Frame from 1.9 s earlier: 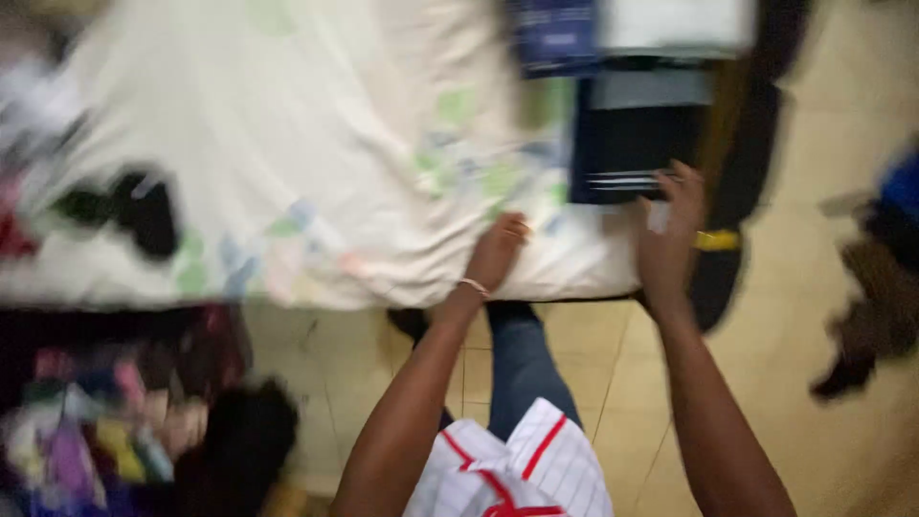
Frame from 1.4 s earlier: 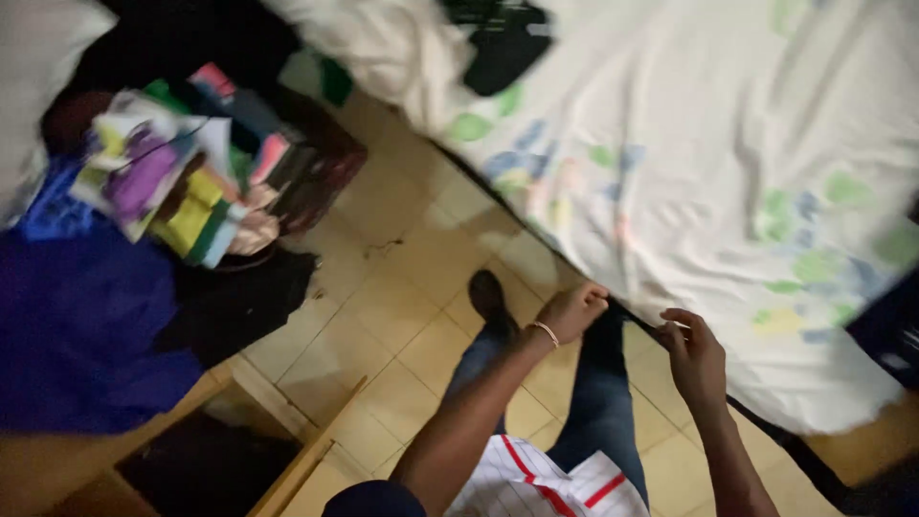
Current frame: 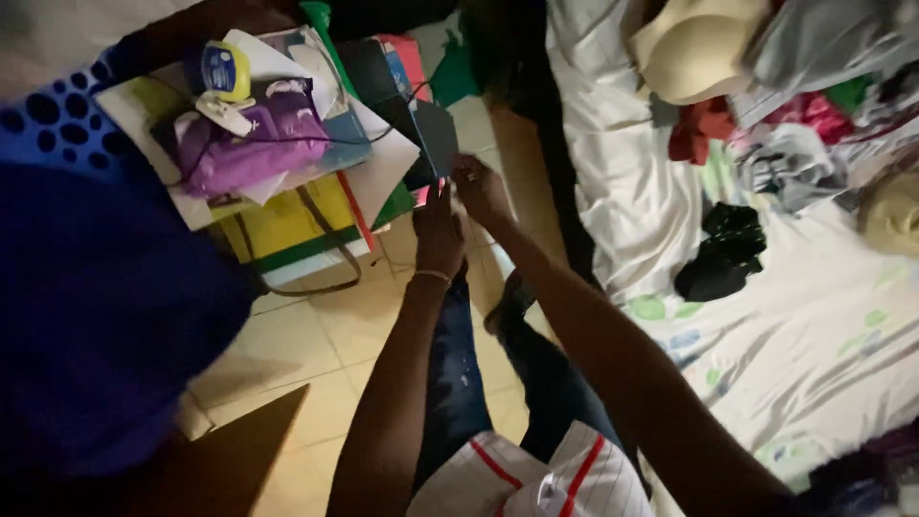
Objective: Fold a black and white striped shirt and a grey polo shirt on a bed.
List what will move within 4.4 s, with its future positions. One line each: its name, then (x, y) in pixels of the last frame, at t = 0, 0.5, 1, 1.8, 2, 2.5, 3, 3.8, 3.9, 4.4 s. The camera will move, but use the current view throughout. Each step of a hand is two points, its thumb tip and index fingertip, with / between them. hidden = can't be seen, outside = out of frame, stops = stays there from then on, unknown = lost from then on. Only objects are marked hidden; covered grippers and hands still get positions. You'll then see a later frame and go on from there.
black sock with green dots: (734, 230) (734, 230) (734, 230) (722, 246) (762, 243) (797, 236) (798, 211) outside stops
grey polo shirt: (826, 43) (826, 43) (826, 43) (826, 43) (826, 43) (826, 43) (826, 43) outside outside outside
left hand: (457, 216)/(450, 183) (460, 186)/(454, 167) (484, 247)/(475, 233) (690, 230)/(688, 230) (716, 220)/(714, 225) (694, 232)/(701, 226) (654, 202)/(658, 203) (728, 212)/(715, 216) (798, 258)/(793, 228) outside
right hand: (454, 176)/(453, 164) (422, 141)/(422, 130) (555, 192)/(554, 176) (712, 263)/(719, 251) (751, 258)/(749, 248) (765, 265)/(766, 242) (756, 268)/(743, 256) outside outside outside

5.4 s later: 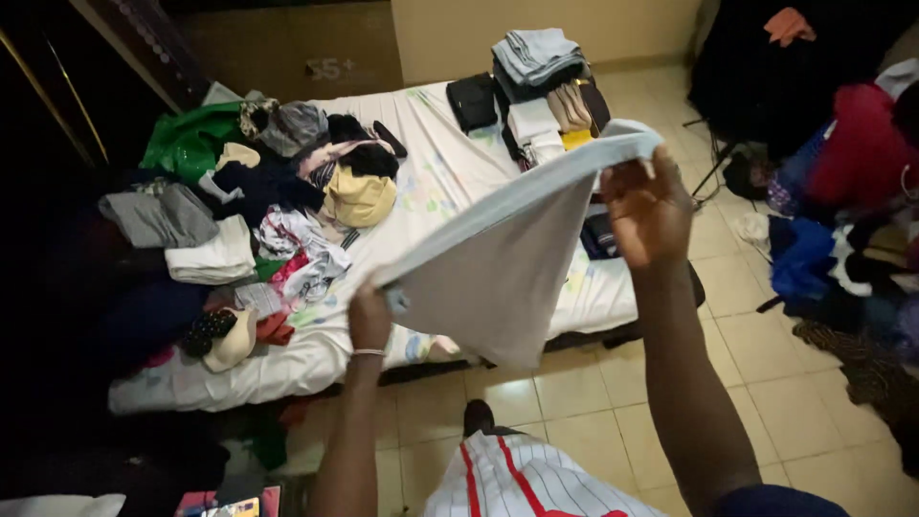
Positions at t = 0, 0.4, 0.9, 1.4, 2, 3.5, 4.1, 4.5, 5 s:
grey polo shirt: (495, 266) (459, 245) (458, 271) (445, 200) (550, 239) (419, 298) (405, 125) (453, 216) (453, 304)
left hand: (374, 287)/(377, 270) (303, 245)/(296, 242) (299, 229)/(298, 220) (285, 204)/(289, 200) (555, 232)/(541, 154) (274, 271)/(277, 278) (249, 90)/(254, 94) (331, 260)/(325, 273) (383, 484)/(369, 492)
right hand: (665, 156)/(635, 144) (688, 189)/(669, 180) (654, 179)/(634, 172) (643, 137)/(624, 132) (588, 153)/(553, 163) (537, 247)/(547, 240) (574, 67)/(564, 63) (569, 227)/(571, 216) (561, 453)/(566, 440)

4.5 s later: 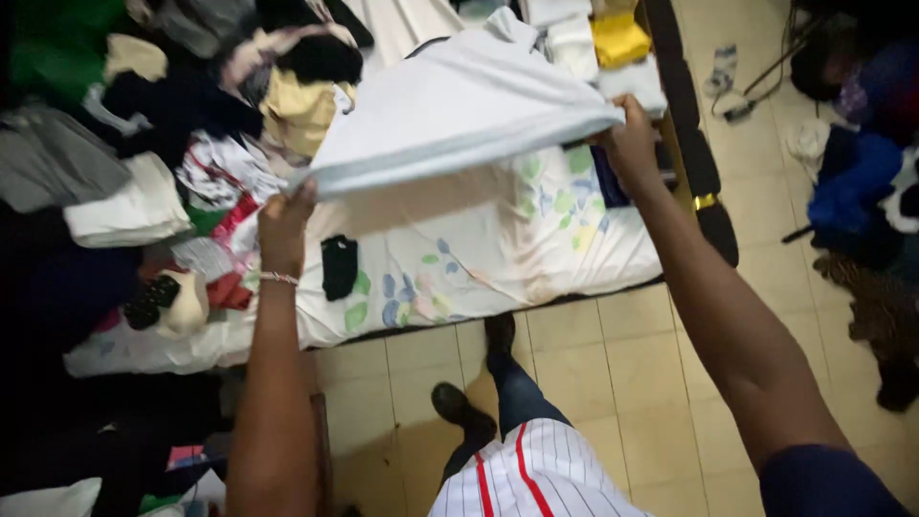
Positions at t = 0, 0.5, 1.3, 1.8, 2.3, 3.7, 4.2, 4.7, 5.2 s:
grey polo shirt: (452, 108) (461, 213) (461, 213) (442, 187) (442, 185) (491, 204) (537, 218) (539, 184) (521, 168)
left hand: (308, 186)/(305, 200) (403, 393)/(391, 398) (345, 210)/(352, 213) (348, 177)/(360, 189) (339, 181)/(339, 180) (477, 223)/(482, 229) (592, 135)/(579, 135) (584, 115)/(582, 124) (532, 138)/(548, 137)
right hand: (600, 119)/(605, 105) (576, 356)/(582, 343) (382, 210)/(391, 208) (339, 189)/(343, 188) (406, 166)/(400, 173) (581, 192)/(575, 199) (600, 176)/(604, 180) (617, 154)/(620, 161) (593, 137)/(590, 135)

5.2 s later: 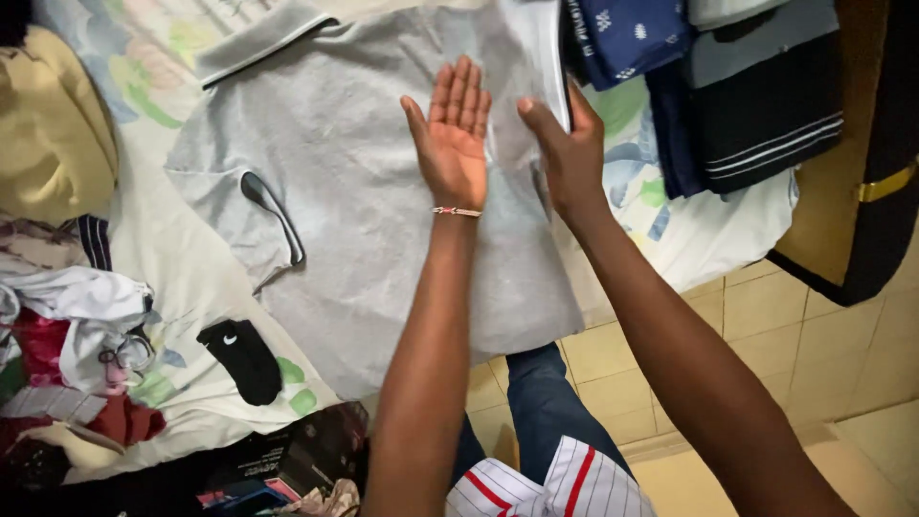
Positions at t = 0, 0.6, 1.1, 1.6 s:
grey polo shirt: (388, 194) (387, 203) (389, 192) (400, 213)
left hand: (407, 99)/(450, 61) (443, 111)/(439, 100) (453, 87)/(412, 52) unknown
right hand: (522, 104)/(525, 73) (453, 162)/(458, 117) (515, 204)/(532, 172) (488, 194)/(501, 180)

